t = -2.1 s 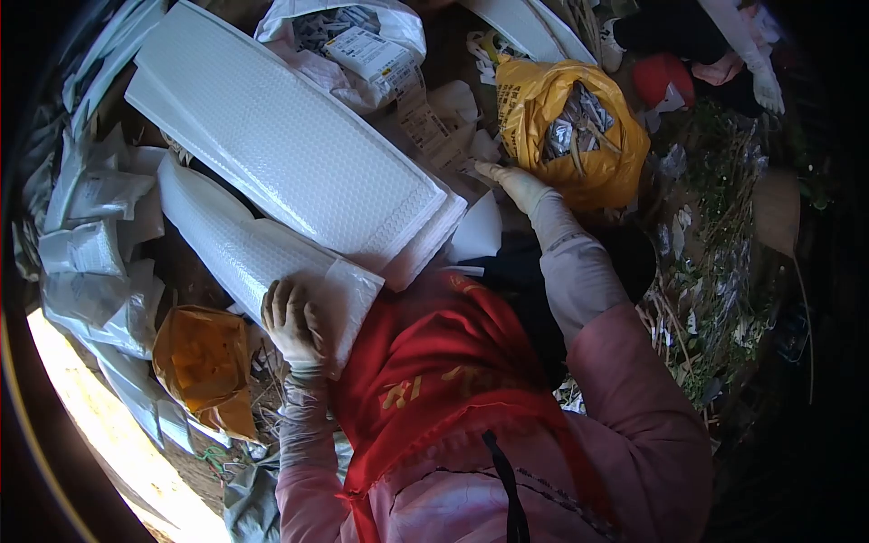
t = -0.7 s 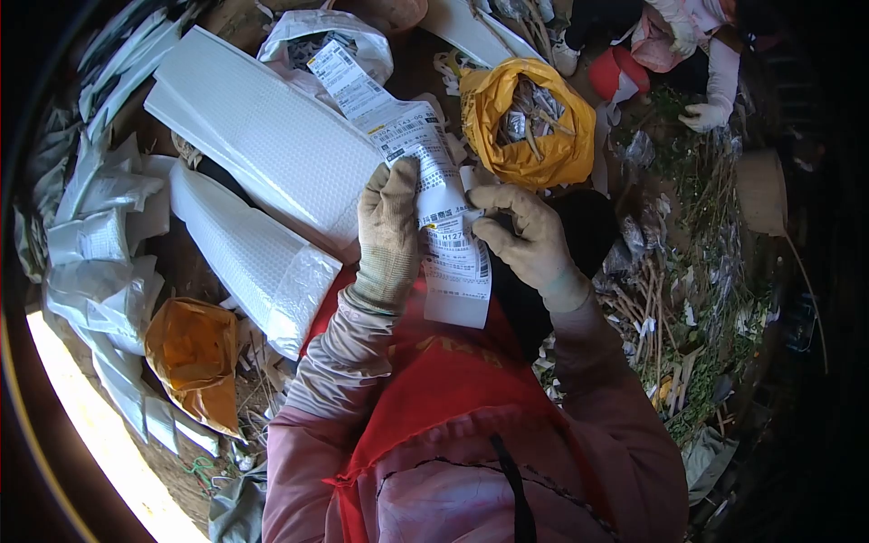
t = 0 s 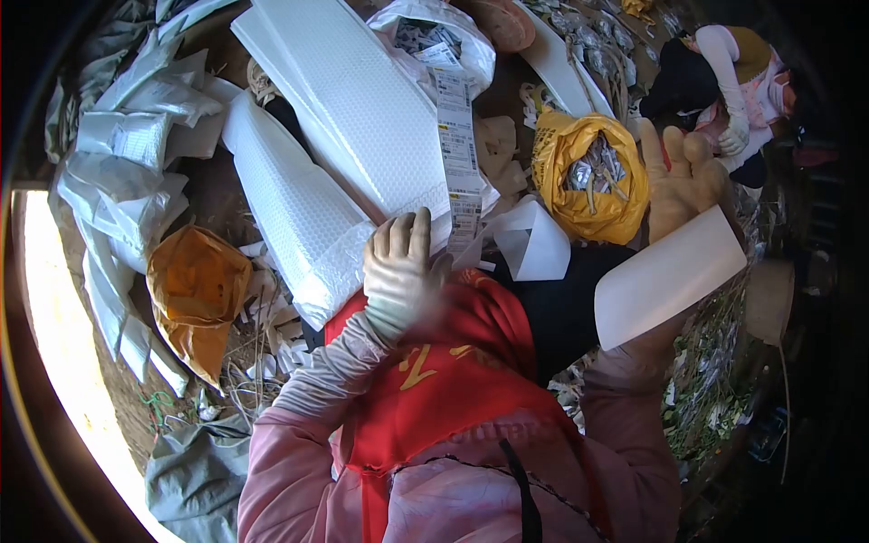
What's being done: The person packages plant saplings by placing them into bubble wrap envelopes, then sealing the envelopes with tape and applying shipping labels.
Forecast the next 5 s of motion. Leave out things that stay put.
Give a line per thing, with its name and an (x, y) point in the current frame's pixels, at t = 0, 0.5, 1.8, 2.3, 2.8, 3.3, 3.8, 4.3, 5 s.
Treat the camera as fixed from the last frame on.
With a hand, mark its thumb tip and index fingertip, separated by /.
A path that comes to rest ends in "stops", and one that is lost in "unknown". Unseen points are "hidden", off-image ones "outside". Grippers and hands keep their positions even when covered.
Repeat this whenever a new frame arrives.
white bubble envelope: (288, 210) (302, 231) (289, 232) (139, 217) (99, 192) stops
white bubble envelope: (356, 115) (356, 115) (356, 115) (356, 115) (356, 115) (356, 115) (351, 100) (341, 87) (358, 102)
white shipping label: (669, 277) (301, 246) hidden hidden hidden hidden hidden hidden hidden
small sachets: hidden hidden hidden hidden hidden (536, 65) (418, 40) hidden hidden
left hand: (440, 254)/(421, 211) (401, 309)/(397, 303) (259, 294)/(269, 265) (151, 277)/(120, 252) (398, 181)/(391, 148) (442, 196)/(443, 155) (379, 191)/(387, 154) (384, 164)/(384, 130) (386, 175)/(389, 138)
right hand: (723, 229)/(701, 197) (300, 215)/(299, 198) (289, 321)/(270, 267) (333, 288)/(325, 196) (583, 166)/(593, 162) (537, 73)/(536, 71) (415, 37)/(415, 36) (407, 180)/(409, 180) (482, 238)/(488, 224)

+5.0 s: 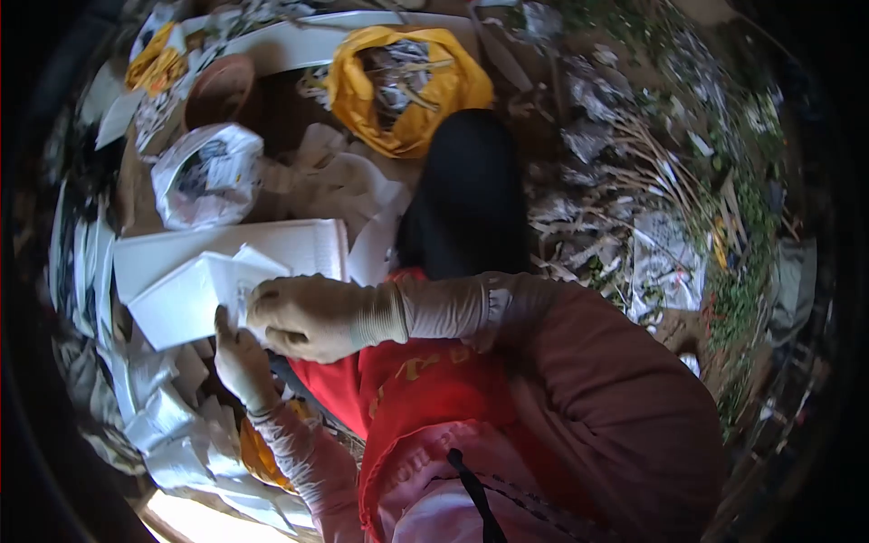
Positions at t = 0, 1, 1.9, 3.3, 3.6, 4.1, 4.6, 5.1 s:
white bubble envelope: (197, 296) (214, 307) (223, 324) (218, 343) (179, 370) (212, 345) (241, 384) (257, 383)
leafy sapling bundle with wrapped roots: hidden (653, 203) (408, 331) (396, 324) (310, 357) (295, 370) hidden hidden
left hand: (238, 333)/(219, 309) (242, 332)/(228, 317) (278, 361)/(260, 348) (288, 362)/(251, 354) (230, 391)/(193, 403) (323, 364)/(325, 353) (350, 441)/(328, 432) (335, 412)/(323, 410)
right hand: (290, 329)/(279, 322) (630, 190)/(618, 179) (351, 341)/(365, 341) (569, 337)/(569, 322) (524, 370)/(495, 351) (406, 393)/(401, 393) (276, 392)/(277, 395) (331, 410)/(325, 410)

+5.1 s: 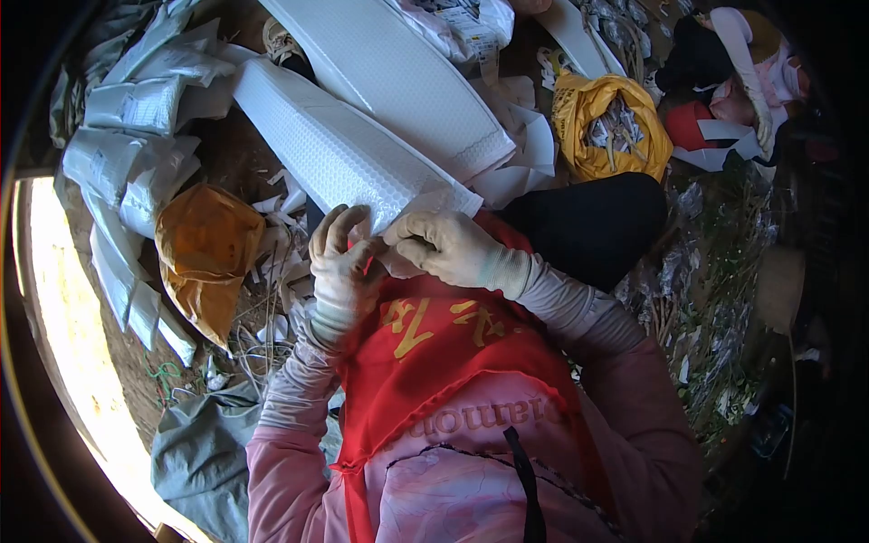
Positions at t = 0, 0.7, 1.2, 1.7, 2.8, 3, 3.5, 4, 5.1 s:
white bubble envelope: (339, 152) (327, 156) (319, 177) (298, 153) (307, 165) (307, 165) (307, 165) (307, 165) (296, 167)
strip of shipping labels: (478, 34) (478, 34) (478, 34) (478, 34) (489, 83) (492, 74) (507, 84) (486, 53) (486, 53)
white shipping label: hidden hidden hidden hidden (524, 139) (528, 147) (520, 174) (703, 165) (270, 160)
left hand: (381, 256)/(379, 242) (309, 247)/(293, 229) (313, 259)/(313, 261) (293, 198)/(317, 195) (504, 122)/(511, 126) (505, 125)/(514, 134) (501, 160)/(502, 142) (448, 165)/(447, 156) (298, 237)/(281, 221)
right hand: (402, 249)/(392, 243) (461, 171)/(432, 121) (398, 213)/(416, 220) (359, 205)/(367, 201) (557, 186)/(568, 157) (550, 157)/(558, 128) (551, 173)/(551, 159) (680, 81)/(682, 38) (327, 220)/(324, 187)

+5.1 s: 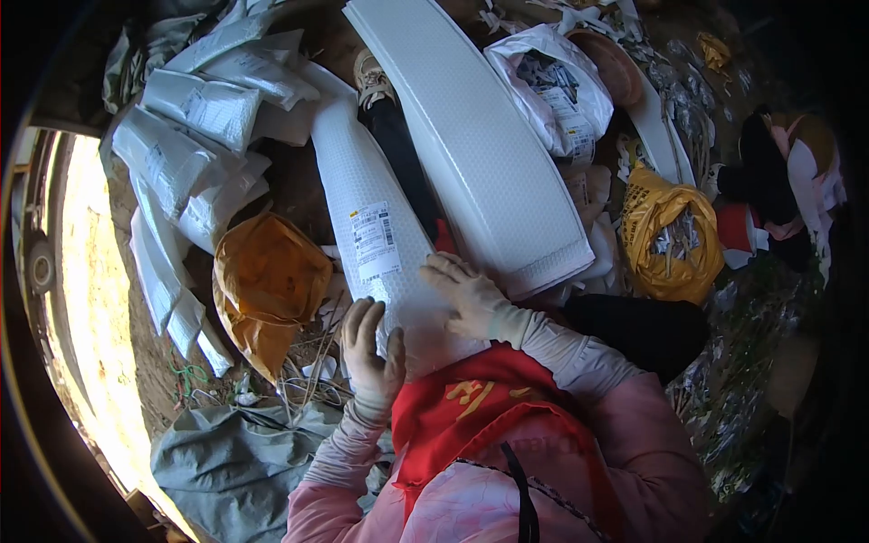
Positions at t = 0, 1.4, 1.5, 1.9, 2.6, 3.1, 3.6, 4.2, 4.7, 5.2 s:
white bubble envelope: (377, 224) (204, 94) stops
white bubble envelope: (475, 143) (475, 143) (475, 143) (475, 143) (475, 143) (468, 119) (499, 143) (469, 131) (469, 139) (477, 148)
woody sapling bundle with wrapped roots: hidden hidden hidden hidden hidden hidden hidden (690, 448) (653, 410) (683, 440)
left hand: (398, 329)/(382, 309) (235, 136)/(224, 118) (417, 179)/(412, 154) (527, 260)/(542, 212) (521, 235)/(521, 194) (507, 227)/(514, 197) (557, 251)/(579, 204) (530, 207)/(520, 177) (510, 211)/(511, 182) (522, 221)/(518, 195)
right hand: (426, 314)/(423, 276) (638, 244)/(634, 241) (667, 226)/(666, 224) (668, 231)/(671, 228) (538, 83)/(535, 80) (570, 98)/(563, 95) (533, 234)/(538, 233) (691, 389)/(696, 387) (637, 386)/(652, 382) (675, 413)/(689, 404)

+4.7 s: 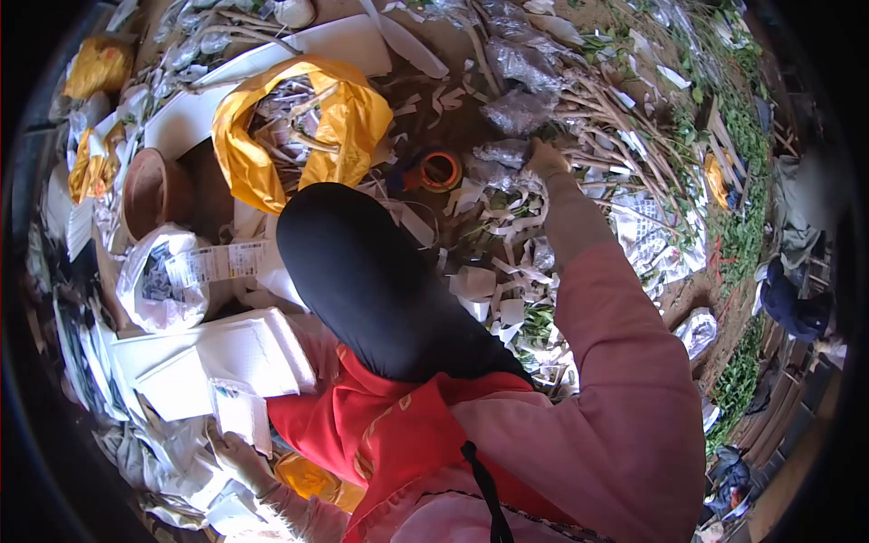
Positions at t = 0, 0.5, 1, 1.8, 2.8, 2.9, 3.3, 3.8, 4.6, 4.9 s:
white bubble envelope: (201, 394) (205, 386) (217, 360) (227, 378) (243, 376) (243, 373) (223, 389) (230, 370) (261, 377) (269, 377)
woody sapling bundle with wrapped roots: (570, 160) (604, 207) (316, 504) (284, 486) (394, 371) (393, 371) (344, 398) (295, 445) hidden hidden
left hand: (222, 437)/(209, 420) (227, 430)/(214, 420) (255, 433)/(232, 428) (270, 449)/(238, 443) (302, 433)/(263, 431) (297, 435)/(261, 437) (263, 449)/(237, 458) (277, 448)/(274, 442) (310, 463)/(306, 459) (322, 467)/(325, 462)
right hand: (524, 174)/(531, 141) (542, 204)/(546, 157) (287, 466)/(306, 465) (243, 428)/(268, 437) (559, 424)/(540, 359) (562, 419)/(553, 377) (511, 438)/(519, 412) (420, 475)/(435, 461) (293, 458)/(293, 447) (299, 448)/(298, 437)

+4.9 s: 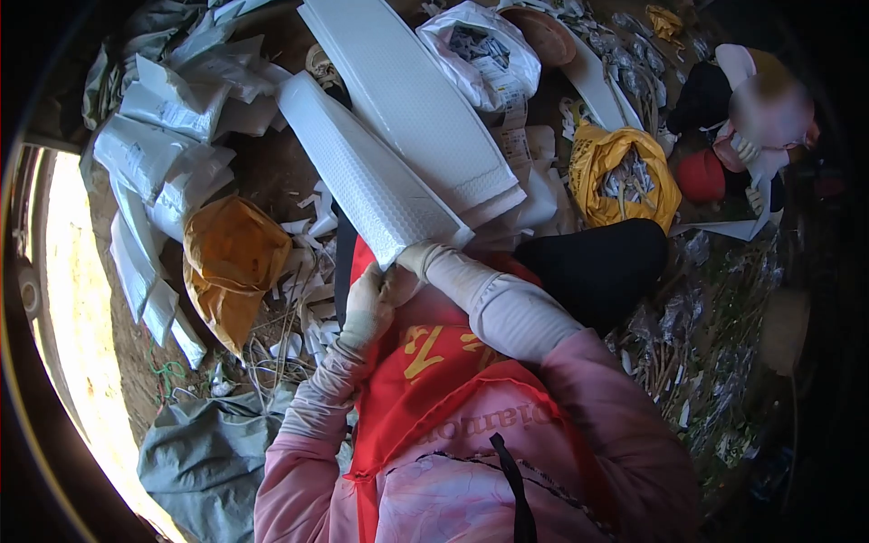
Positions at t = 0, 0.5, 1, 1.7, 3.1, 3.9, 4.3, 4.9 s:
white bubble envelope: (367, 174) (377, 184) (374, 184) (347, 187) (359, 181) (380, 152) (371, 170) (371, 170)
strip of shipping labels: (513, 129) (513, 129) (513, 129) (513, 129) (513, 129) (529, 85) (566, 90) (555, 106)
white shipping label: hidden hidden hidden hidden hidden (546, 122) (592, 149) (607, 207)
thin white adhesive backing strip: hidden hidden (485, 266) (514, 232) hidden hidden hidden hidden
left hand: (391, 277)/(389, 276) (393, 282)/(396, 266) (362, 266)/(362, 252) (314, 272)/(317, 270) (328, 236)/(338, 240) (396, 182)/(372, 157) (548, 190)/(540, 170) (557, 159)/(547, 148)
right hand: (385, 238)/(386, 232) (411, 289)/(408, 281) (496, 251)/(493, 238) (435, 228)/(446, 240) (486, 158)/(487, 171) (555, 137)/(550, 131) (608, 158)/(608, 163) (621, 222)/(614, 220)

